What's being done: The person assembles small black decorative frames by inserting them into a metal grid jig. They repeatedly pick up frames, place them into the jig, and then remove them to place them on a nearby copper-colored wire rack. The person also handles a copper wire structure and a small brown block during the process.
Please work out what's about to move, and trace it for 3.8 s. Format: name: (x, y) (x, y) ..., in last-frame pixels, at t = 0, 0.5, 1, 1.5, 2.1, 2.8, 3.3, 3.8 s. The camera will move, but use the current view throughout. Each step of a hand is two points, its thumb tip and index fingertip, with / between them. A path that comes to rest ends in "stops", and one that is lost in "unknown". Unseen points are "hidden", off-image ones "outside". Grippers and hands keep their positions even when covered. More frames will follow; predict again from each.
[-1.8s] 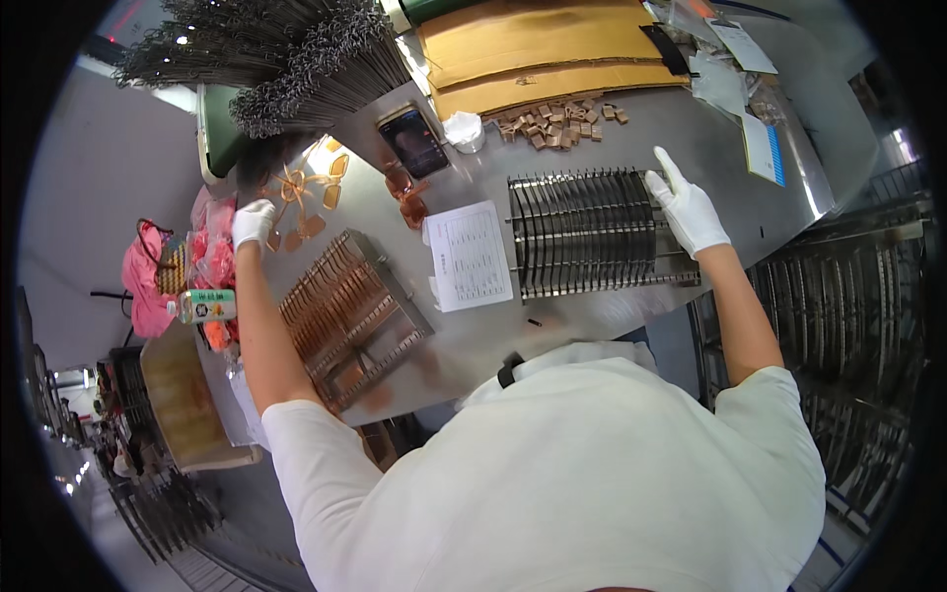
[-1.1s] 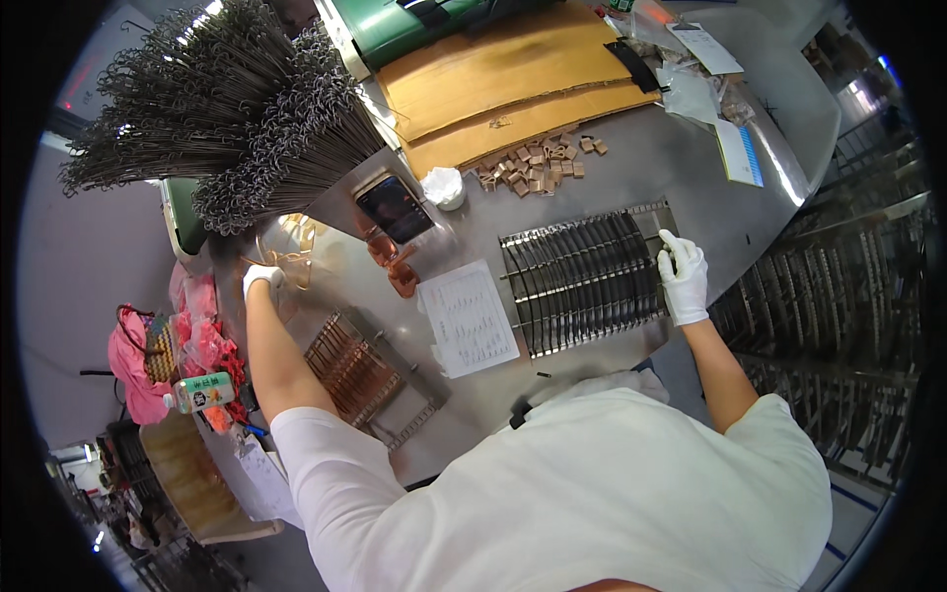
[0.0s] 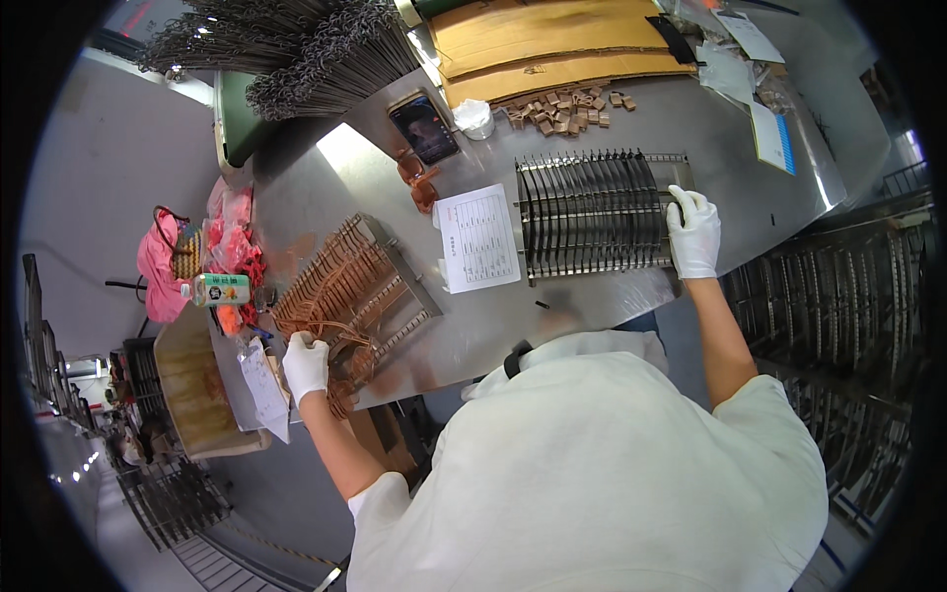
left hand: (316, 342)/(307, 338) (446, 278)/(444, 266) (504, 252)/(498, 249) stops

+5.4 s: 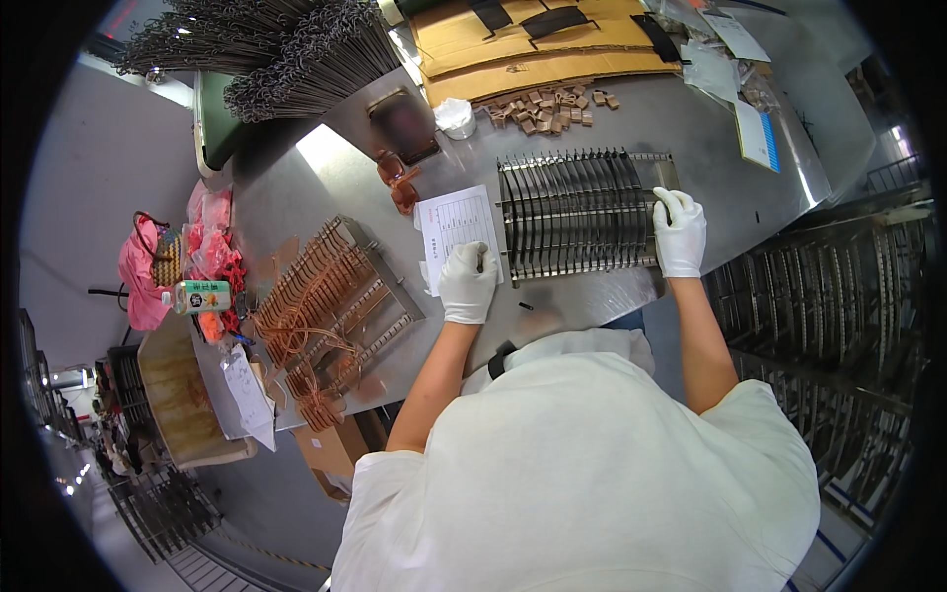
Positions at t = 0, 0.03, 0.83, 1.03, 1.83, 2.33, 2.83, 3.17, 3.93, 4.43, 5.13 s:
stack of amber lenses: (398, 182) (398, 182) (392, 172) (380, 180) (371, 169) (370, 166) (369, 167) (364, 167) (366, 165) (374, 178) (374, 178)
left hand: (487, 253)/(483, 251) (487, 253)/(483, 251) (408, 181)/(365, 177) (395, 188)/(359, 184) (387, 173)/(345, 170) (392, 165)/(349, 170) (393, 166)/(351, 171) (387, 167)/(348, 172) (388, 166)/(347, 170) (470, 242)/(461, 237) (474, 249)/(470, 244)

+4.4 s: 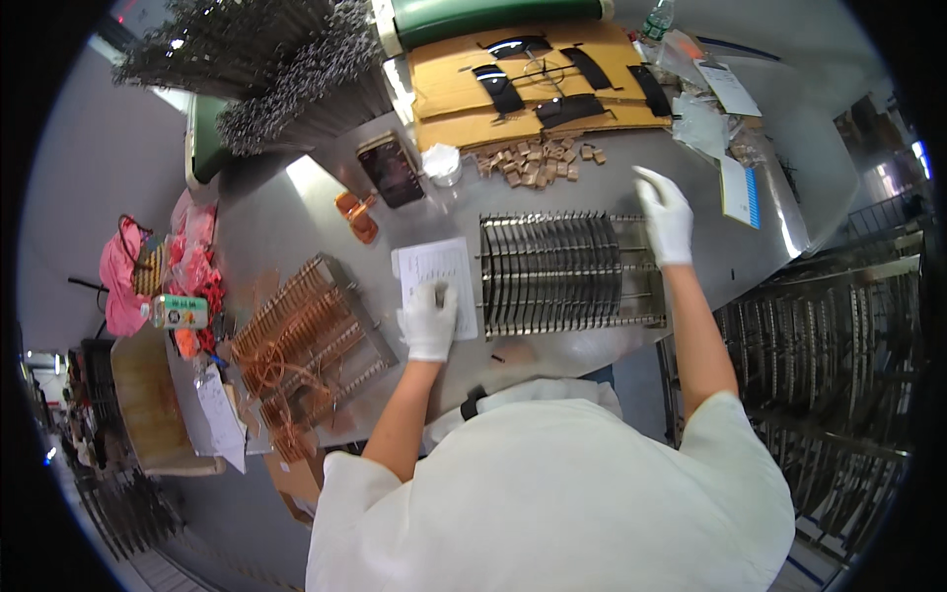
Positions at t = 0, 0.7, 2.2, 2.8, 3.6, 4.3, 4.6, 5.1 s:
black ring-and-cross sprue: (543, 75) (550, 58) hidden hidden (265, 198) (603, 340) (388, 289) (359, 309)
curved black visor lens: hidden hidden (671, 325) (749, 181) (621, 245) hidden hidden hidden
curved black visor lens: hidden hidden hidden hidden (383, 95) (609, 221) (665, 224) (624, 249)
curved black visor lens: hidden hidden hidden hidden (147, 178) (509, 119) (361, 121) (310, 161)
curved black visor lens: hidden hidden hidden hidden (227, 392) (379, 369) (259, 350) (246, 389)
left hand: (448, 289)/(439, 283) (451, 297)/(448, 291) (758, 189)/(744, 98) (708, 244)/(734, 132) (254, 231)/(223, 130) (570, 309)/(586, 218) (350, 305)/(426, 200) (319, 342)/(377, 209)
right hand: (638, 186)/(634, 171) (592, 124)/(582, 95) (670, 221)/(676, 151) (642, 233)/(634, 174) (619, 250)/(607, 270) (600, 277)/(591, 210) (660, 241)/(645, 245) (614, 247)/(623, 237)

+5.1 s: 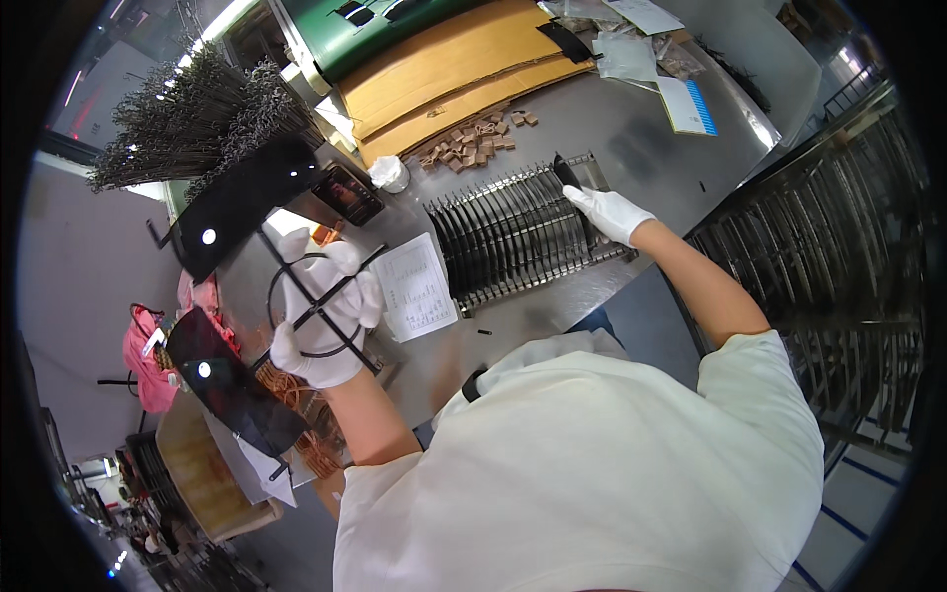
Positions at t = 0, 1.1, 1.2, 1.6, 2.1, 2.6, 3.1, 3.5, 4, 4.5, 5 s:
black ring-and-cross sprue: (318, 306) (357, 331) (357, 333) (455, 313) (380, 247) hidden hidden hidden hidden hidden hidden
black ring-and-cross sprue: (335, 3) (335, 3) (335, 3) (335, 3) (335, 3) (335, 3) (335, 3) (335, 3) (335, 3) (335, 3) (387, 12)
curved black visor lens: (241, 203) (588, 189) (590, 194) hidden hidden hidden hidden hidden hidden hidden hidden
curved black visor lens: (234, 382) (249, 291) (251, 298) (386, 214) (606, 134) (597, 189) hidden hidden hidden hidden hidden
left hand: (278, 332)/(306, 223) (271, 314)/(402, 299) (274, 315)/(401, 303) (432, 248)/(505, 304) (329, 238)/(377, 227) (387, 11)/outside (366, 269)/(370, 250) (459, 329)/(449, 323) (480, 308)/(466, 312) (445, 306)/(439, 304) (450, 310)/(443, 310)
right hand: (560, 194)/(573, 183) (582, 193)/(579, 221) (584, 193)/(581, 216) (545, 197)/(519, 126) (608, 171)/(598, 149) (591, 190)/(586, 219) (569, 174)/(582, 125) (584, 149)/(591, 119) (619, 199)/(618, 177) (522, 77)/(517, 62) (424, 25)/(431, 29)

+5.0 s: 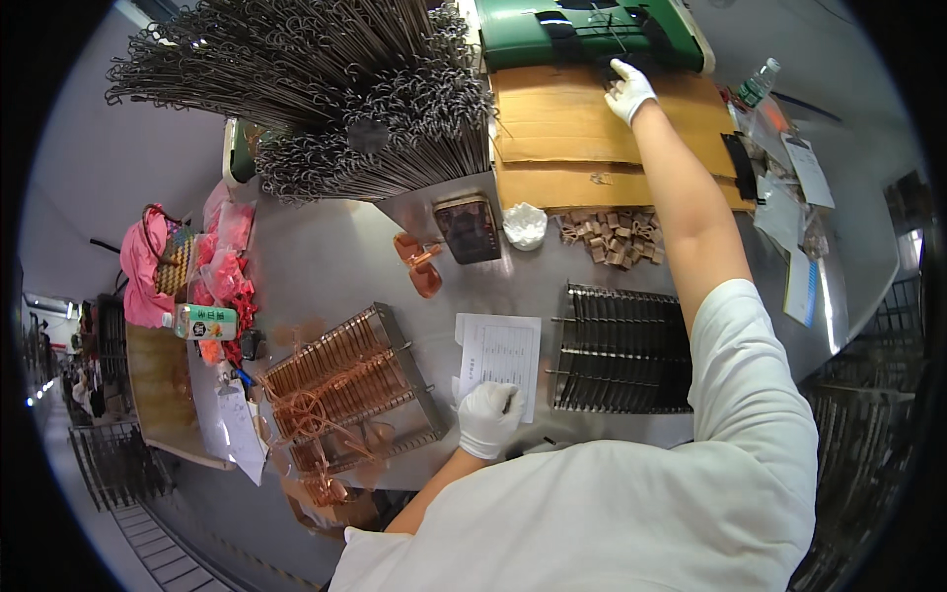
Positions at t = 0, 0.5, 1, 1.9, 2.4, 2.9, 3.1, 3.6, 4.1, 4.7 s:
black ring-and-cross sprue: (607, 30) (696, 95) (743, 450) (589, 304) (337, 347) (719, 528) (521, 446) (405, 442) (650, 556) (485, 480)
curved black visor lens: (621, 64) (742, 141) (741, 382) (762, 330) (716, 334) hidden hidden hidden hidden hidden
curved black visor lens: hidden hidden hidden (727, 263) (573, 312) (736, 377) (777, 353) (724, 333) hidden hidden
curved black visor lens: hidden hidden hidden (464, 124) (128, 462) (793, 406) (650, 351) (396, 377) (706, 386) (741, 335)
curved black visor lens: hidden hidden hidden (390, 396) (293, 531) (500, 523) (354, 512) (301, 537) (501, 428) (357, 374)
left hand: (519, 392)/(514, 392) (514, 385)/(510, 382) (746, 412)/(719, 273) (672, 351)/(652, 210) (380, 481)/(306, 362) (693, 529)/(749, 444) (513, 526)/(613, 402) (393, 545)/(450, 410) (563, 530)/(657, 472) (382, 447)/(539, 453)
right hand: (618, 58)/(616, 63) (740, 156)/(737, 138) (728, 415)/(763, 328) (759, 357)/(757, 319) (707, 345)/(711, 330) (712, 432)/(715, 374) (765, 363)/(736, 395) (722, 330)/(699, 341) (675, 422)/(728, 333) (742, 334)/(721, 360)

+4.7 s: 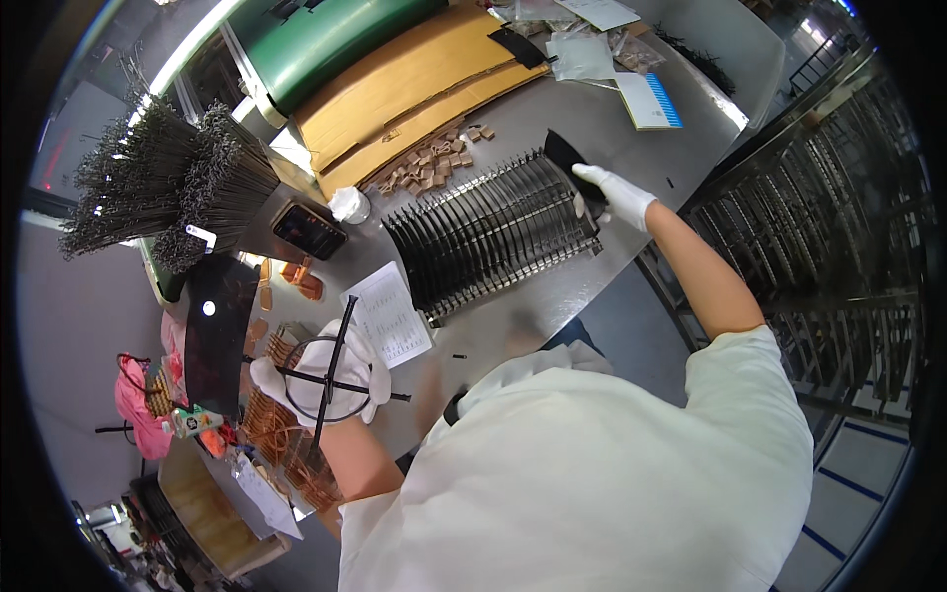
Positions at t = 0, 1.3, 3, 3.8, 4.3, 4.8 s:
slotted metal rack of black lenses: (490, 237) (490, 237) (501, 227) (540, 222) stops
black ring-and-cross sprue: (329, 380) (128, 392) hidden hidden hidden hidden
curved black visor lens: (218, 333) (607, 140) (582, 186) hidden hidden hidden
thin metal rod: hidden hidden hidden (380, 284) (395, 290) (414, 286)
left hand: (242, 372)/(355, 340) (122, 404)/(104, 304) unknown
right hand: (574, 167)/(575, 202) (614, 140)/(610, 188) (591, 244)/(597, 219) (623, 193)/(617, 159) (495, 262)/(462, 236) (495, 262)/(461, 236)

